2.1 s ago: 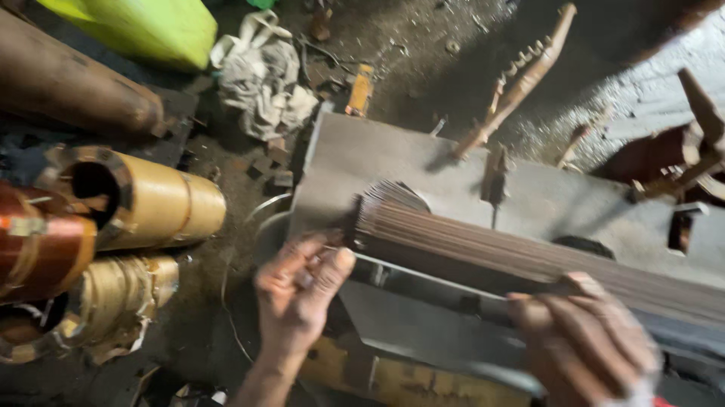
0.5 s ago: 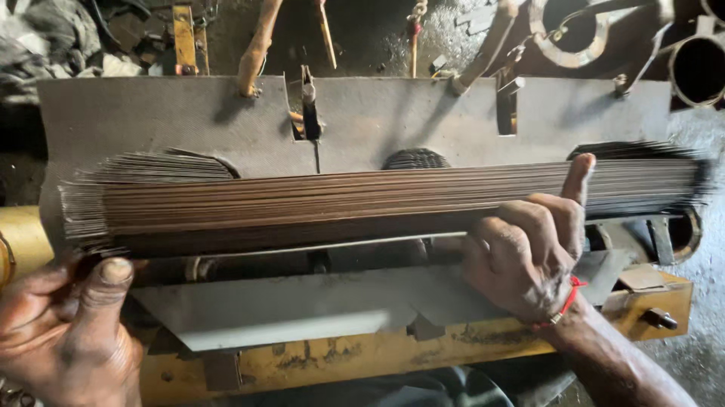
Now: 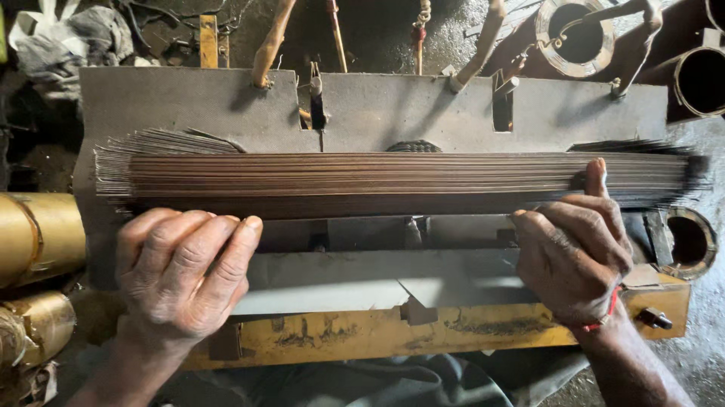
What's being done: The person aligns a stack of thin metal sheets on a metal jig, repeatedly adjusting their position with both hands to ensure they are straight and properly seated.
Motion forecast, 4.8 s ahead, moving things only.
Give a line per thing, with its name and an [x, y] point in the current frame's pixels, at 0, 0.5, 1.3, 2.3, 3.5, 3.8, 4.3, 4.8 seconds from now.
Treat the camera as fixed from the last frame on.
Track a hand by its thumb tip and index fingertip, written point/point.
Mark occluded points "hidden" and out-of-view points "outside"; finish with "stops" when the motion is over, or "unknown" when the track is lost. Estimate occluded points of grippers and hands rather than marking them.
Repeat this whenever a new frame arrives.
thin grey metal sheet with angled ends: [397, 217] [403, 216] [415, 214] [411, 215] hidden hidden hidden hidden
thin grey metal sheet with angled ends: [397, 279] [397, 279] [397, 279] [397, 279] [397, 279] [397, 279] [403, 266] [435, 280]
left hand: [246, 228]/[265, 214] [254, 234]/[265, 226] [255, 243]/[261, 226] [264, 224]/[266, 219] [278, 264]/[271, 219] [358, 328]/[368, 244] [359, 316]/[370, 248] [371, 378]/[412, 297]
right hand: [529, 215]/[519, 217] [533, 227]/[512, 222] [537, 232]/[525, 220] [558, 228]/[547, 219] [548, 252]/[562, 231] [454, 315]/[464, 262] [455, 311]/[463, 259] [549, 342]/[564, 286]

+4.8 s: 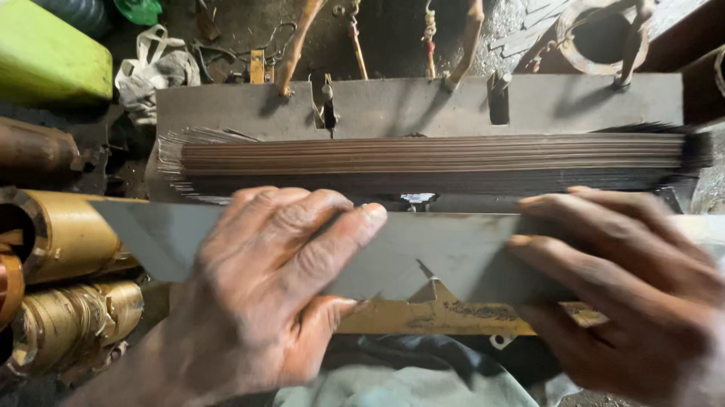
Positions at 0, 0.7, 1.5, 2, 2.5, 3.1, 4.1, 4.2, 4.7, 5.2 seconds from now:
thin grey metal sheet with angled ends: [425, 252] [413, 256] [407, 279] [415, 345] [415, 345] [420, 334] [476, 217] [488, 198] [553, 233] [560, 248]
left hand: [343, 306]/[358, 221] [361, 294]/[377, 218] [349, 304]/[370, 230] [349, 371]/[366, 300] [355, 382]/[367, 304] [362, 337]/[382, 314] [562, 212]/[581, 198] [570, 190]/[584, 179] [533, 234]/[524, 233] [510, 254]/[502, 237]
right hand: [521, 301]/[524, 241] [475, 292]/[462, 234] [481, 307]/[476, 266] [473, 380]/[476, 336] [472, 379]/[475, 334] [541, 373]/[525, 328] [675, 238]/outside [672, 226]/[713, 201] [629, 223]/[664, 199] [622, 204]/[657, 197]

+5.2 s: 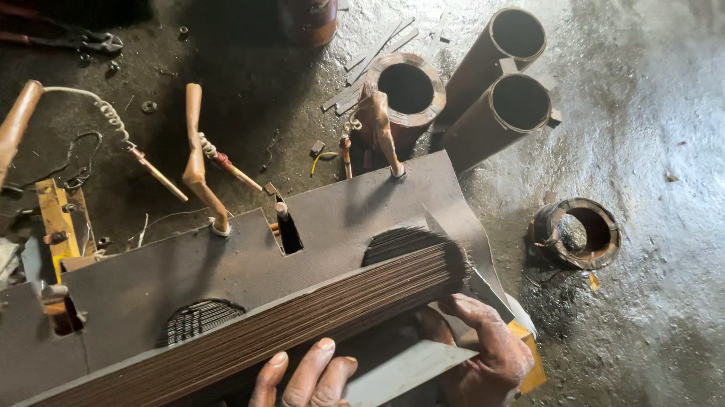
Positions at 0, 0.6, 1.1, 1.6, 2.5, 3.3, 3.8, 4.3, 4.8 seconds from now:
thin grey metal sheet with angled ends: [385, 381] [350, 347] [367, 348] [359, 353] [375, 325] outside [228, 375] [234, 374] outside
left hand: [348, 394]/[338, 372] [314, 349]/[313, 358] [283, 361]/[286, 363] [213, 367]/[220, 366] [356, 316]/[359, 322] outside outside outside outside
right hand: [424, 316]/[448, 300] [436, 330]/[449, 302] [429, 340]/[432, 313] [434, 323]/[426, 309] [436, 341]/[435, 307] [439, 312]/[434, 310] [457, 289]/[451, 279] [454, 293]/[443, 277] [253, 393]/[243, 406]

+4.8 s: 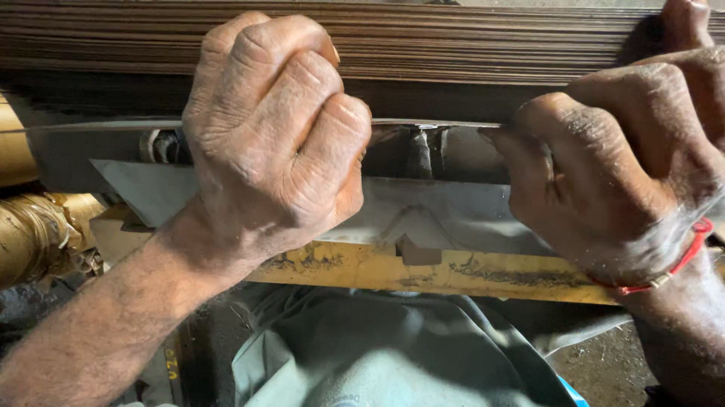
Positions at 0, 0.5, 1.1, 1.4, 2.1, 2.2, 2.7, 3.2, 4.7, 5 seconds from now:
thin grey metal sheet with angled ends: [413, 123] [410, 119] [415, 126] [413, 126] [387, 114] [368, 117] [279, 119] [172, 118] [149, 103] [152, 103]
left hand: [324, 111]/[324, 129] [333, 109]/[338, 115] [120, 133]/[142, 119] [124, 149]/[129, 134] [73, 126]/[89, 123] [80, 123]/[82, 120] [53, 96]/[17, 89] [138, 152]/[40, 105] [128, 135]/[17, 86] [114, 121]/[21, 82]
right hand: [507, 123]/[525, 119] [513, 139]/[534, 121] [708, 157]/[692, 146] [707, 159]/[677, 163] [663, 140]/[650, 149] [577, 125]/[570, 135] [206, 106]/[205, 110] [215, 97]/[209, 108] [208, 91]/[191, 93] [205, 88]/[185, 98]

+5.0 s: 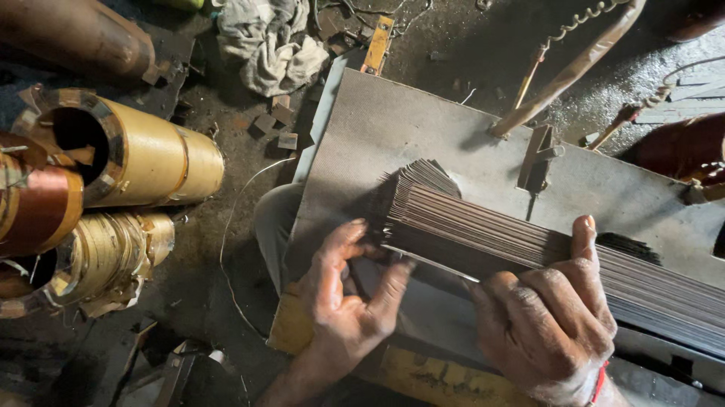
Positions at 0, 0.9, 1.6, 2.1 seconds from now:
thin grey metal sheet with angled ends: [459, 274] [470, 284] [613, 333] [614, 336]
left hand: [399, 263]/[358, 223] [386, 272]/[329, 250] [379, 262]/[332, 240] [358, 263]/[330, 245]
right hand: [496, 274]/[493, 283] [484, 282]/[487, 281] [678, 372]/[682, 359] outside

